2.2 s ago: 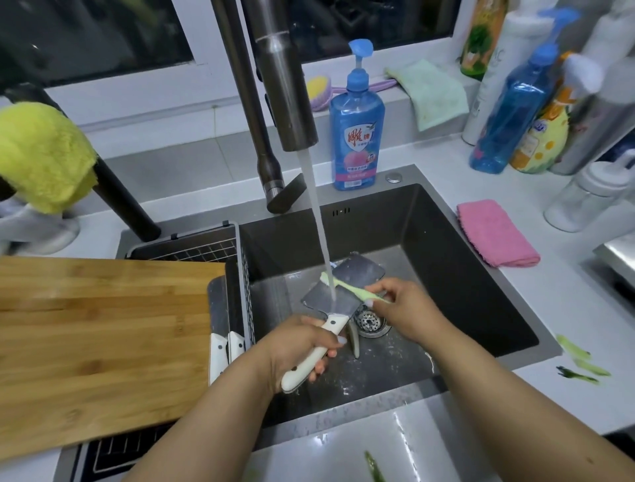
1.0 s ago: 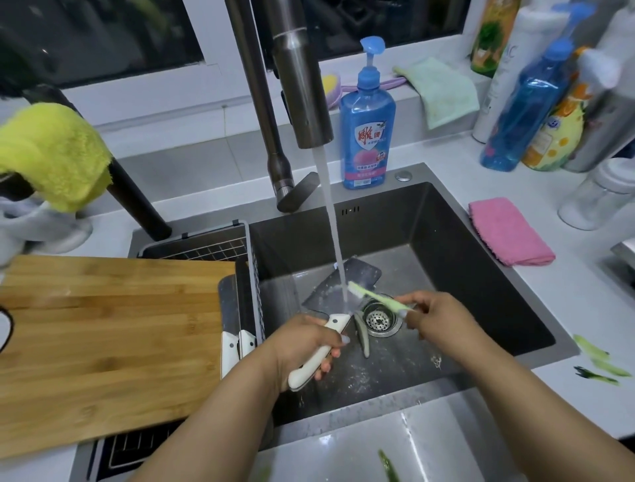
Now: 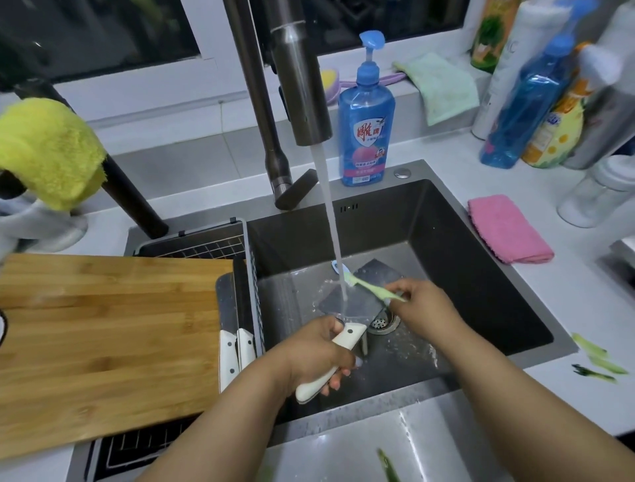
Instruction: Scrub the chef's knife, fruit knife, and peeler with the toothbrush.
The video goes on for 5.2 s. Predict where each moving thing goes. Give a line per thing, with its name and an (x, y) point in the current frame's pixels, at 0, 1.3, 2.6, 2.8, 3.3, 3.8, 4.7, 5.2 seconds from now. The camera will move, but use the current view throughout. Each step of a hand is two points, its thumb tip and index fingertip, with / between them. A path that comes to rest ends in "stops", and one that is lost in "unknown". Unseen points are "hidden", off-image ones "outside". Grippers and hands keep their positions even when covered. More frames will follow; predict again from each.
white-handled broad chef's knife: (351, 321) (331, 310) (310, 305) (312, 305) (306, 306) (282, 306) (211, 327) (229, 333)
light green toothbrush: (379, 291) (372, 303) (376, 307) (363, 320) (392, 294) (371, 303) (354, 306) (372, 300)
left hand: (356, 364)/(350, 342) (326, 325)/(334, 322) (307, 321)/(315, 316) (310, 319)/(317, 312) (305, 326)/(308, 322) (278, 321)/(284, 320) (199, 345)/(209, 340) (220, 348)/(213, 356)
right hand: (385, 299)/(380, 290) (378, 314)/(374, 304) (382, 317)/(378, 312) (370, 329)/(365, 322) (390, 301)/(391, 299) (370, 308)/(370, 308) (356, 316)/(354, 315) (372, 309)/(371, 309)

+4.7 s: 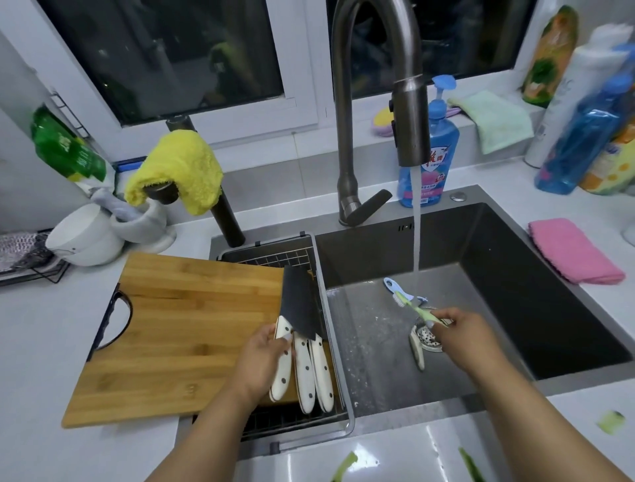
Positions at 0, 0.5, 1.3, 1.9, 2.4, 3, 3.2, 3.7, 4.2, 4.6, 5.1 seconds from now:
white-handled broad chef's knife: (292, 325) (304, 333) stops
light green toothbrush: (425, 314) (441, 310) (469, 303) (476, 304) (474, 308) (458, 314) (446, 322) (445, 326) (449, 331) (453, 323) (452, 321)
small white-handled fruit knife: (415, 339) (415, 339) (415, 339) (409, 334) (399, 333) (401, 325) (399, 327) (393, 328) (395, 330) (396, 323) (390, 325)
left hand: (287, 338)/(294, 334) (301, 344)/(295, 351) (416, 313)/(410, 316) (418, 360)/(409, 361) (408, 355)/(403, 358) (393, 345)/(395, 338) (400, 338)/(392, 334) (394, 335)/(386, 332) (379, 326)/(389, 339) (379, 317)/(388, 332) (375, 327)/(380, 336)
right hand: (426, 323)/(425, 321) (441, 318)/(441, 318) (470, 307)/(470, 304) (477, 308)/(476, 306) (475, 313)/(474, 309) (460, 320)/(459, 314) (452, 331)/(448, 324) (447, 335)/(441, 326) (453, 343)/(447, 332) (458, 333)/(451, 319) (457, 332)/(450, 318)

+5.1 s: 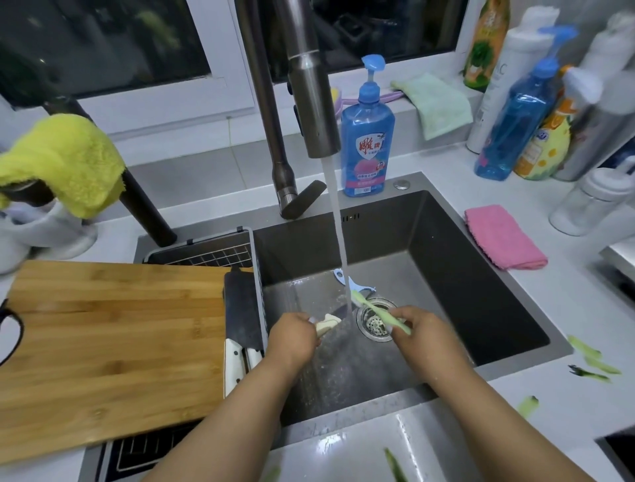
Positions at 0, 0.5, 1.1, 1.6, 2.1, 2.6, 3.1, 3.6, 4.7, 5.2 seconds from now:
light green toothbrush: (386, 316) (392, 315) (369, 312) (372, 310) (400, 300) (381, 293) (372, 310) (375, 313) (394, 296) (372, 310)
small white-handled fruit knife: (329, 322) (316, 314) (233, 305) (218, 327) (218, 339) stops
light blue peeler: (353, 285) (353, 285) (353, 285) (353, 285) (353, 285) (353, 285) (356, 305) (354, 308) (360, 317) (338, 305)
left hand: (312, 326)/(317, 335) (308, 313)/(311, 318) (211, 308)/(220, 312) (209, 336)/(201, 340) (325, 291)/(330, 297) (335, 284)/(344, 296) (338, 301)/(348, 310) (338, 314)/(340, 316) (365, 327)/(362, 329) (339, 307)/(346, 305)
right hand: (390, 327)/(385, 313) (397, 323)/(392, 311) (373, 319)/(367, 313) (374, 317)/(370, 310) (407, 309)/(403, 303) (387, 292)/(387, 293) (384, 312)/(385, 323) (383, 310)/(376, 311) (380, 312)/(381, 311) (378, 320)/(369, 300)

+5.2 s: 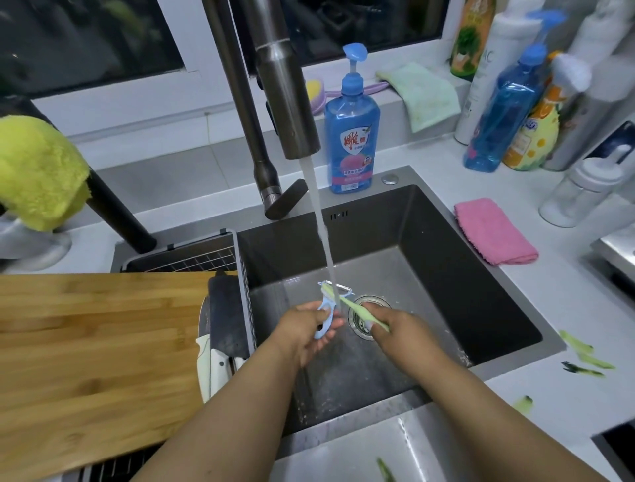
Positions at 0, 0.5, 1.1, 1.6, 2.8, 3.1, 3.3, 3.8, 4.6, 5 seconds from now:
light green toothbrush: (362, 312) (356, 322) (377, 305) (351, 332) (373, 317) (363, 294) (370, 302) (365, 303) (367, 310) (363, 335)
light blue peeler: (327, 307) (315, 308) (325, 314) (317, 315) (312, 319) (320, 314) (317, 311) (319, 309) (337, 322) (330, 305)
left hand: (328, 310)/(335, 308) (297, 295)/(323, 308) (313, 321)/(322, 313) (297, 297)/(317, 315) (299, 322)/(317, 319) (313, 319)/(326, 308) (311, 315)/(321, 301) (313, 315)/(325, 300) (331, 326)/(342, 312) (306, 292)/(338, 305)
right hand: (369, 323)/(358, 302) (363, 334)/(353, 310) (382, 317)/(375, 301) (359, 345)/(346, 321) (382, 318)/(365, 297) (369, 302)/(363, 286) (374, 305)/(366, 295) (369, 308)/(363, 294) (379, 320)/(369, 304) (373, 344)/(357, 323)

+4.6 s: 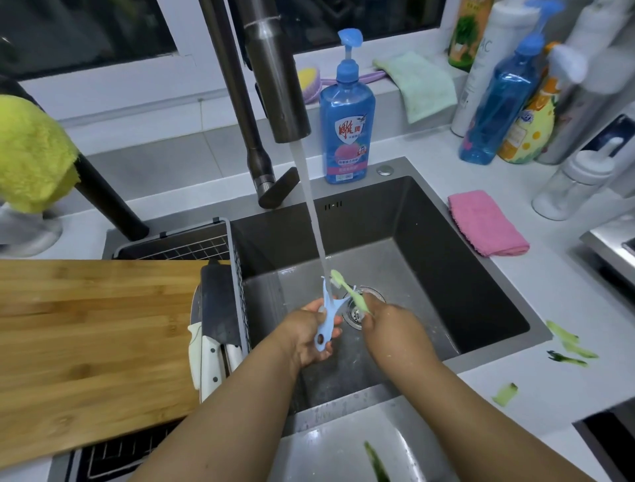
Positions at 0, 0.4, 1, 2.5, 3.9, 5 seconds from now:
light green toothbrush: (358, 299) (354, 323) (374, 303) (377, 296) (438, 165) (439, 172)
light blue peeler: (329, 311) (322, 295) (322, 299) (324, 305) (341, 277) (274, 294)
left hand: (323, 315)/(334, 302) (298, 281)/(330, 294) (319, 310)/(328, 300) (332, 316)/(321, 298) (343, 305)/(334, 293) (290, 311)/(287, 293)
right hand: (369, 309)/(361, 294) (364, 332)/(348, 311) (381, 311)/(370, 293) (388, 304)/(387, 291) (444, 177)/(447, 176) (317, 243)/(303, 226)

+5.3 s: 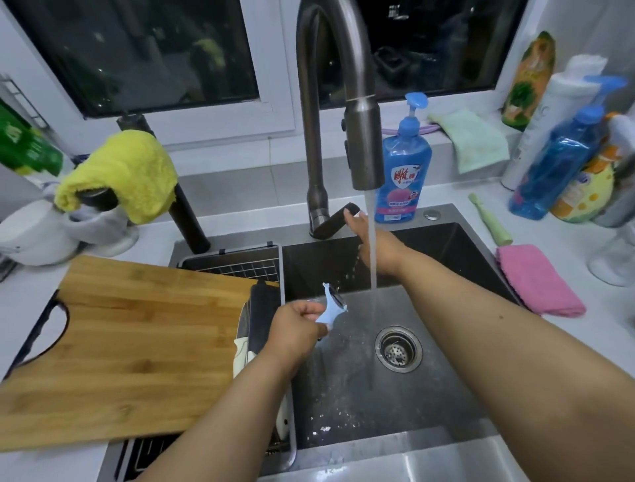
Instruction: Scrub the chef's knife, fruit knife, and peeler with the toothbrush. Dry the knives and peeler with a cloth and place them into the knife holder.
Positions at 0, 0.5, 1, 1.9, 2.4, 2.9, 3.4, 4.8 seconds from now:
white-handled broad chef's knife: (258, 343) (258, 343) (258, 343) (258, 343) (258, 343) (258, 343) (258, 343) (222, 283)
light blue peeler: (331, 310) (322, 310) (216, 316) outside stops
yellow cloth: (124, 174) (124, 174) (124, 174) (124, 174) (142, 169) (203, 255) (289, 312) (305, 279)
left hand: (327, 329)/(327, 314) (323, 326)/(322, 310) (255, 317)/(245, 305) (215, 254)/(183, 244) (138, 174)/(140, 199) (183, 231)/(177, 234) (243, 253)/(275, 264) (206, 308)/(207, 299)
right hand: (351, 246)/(342, 208) (359, 248)/(353, 200) (346, 307)/(343, 293) (319, 320)/(330, 283) (268, 272)/(281, 252) (232, 214)/(221, 228) (299, 281)/(265, 256) (304, 257)/(278, 255)

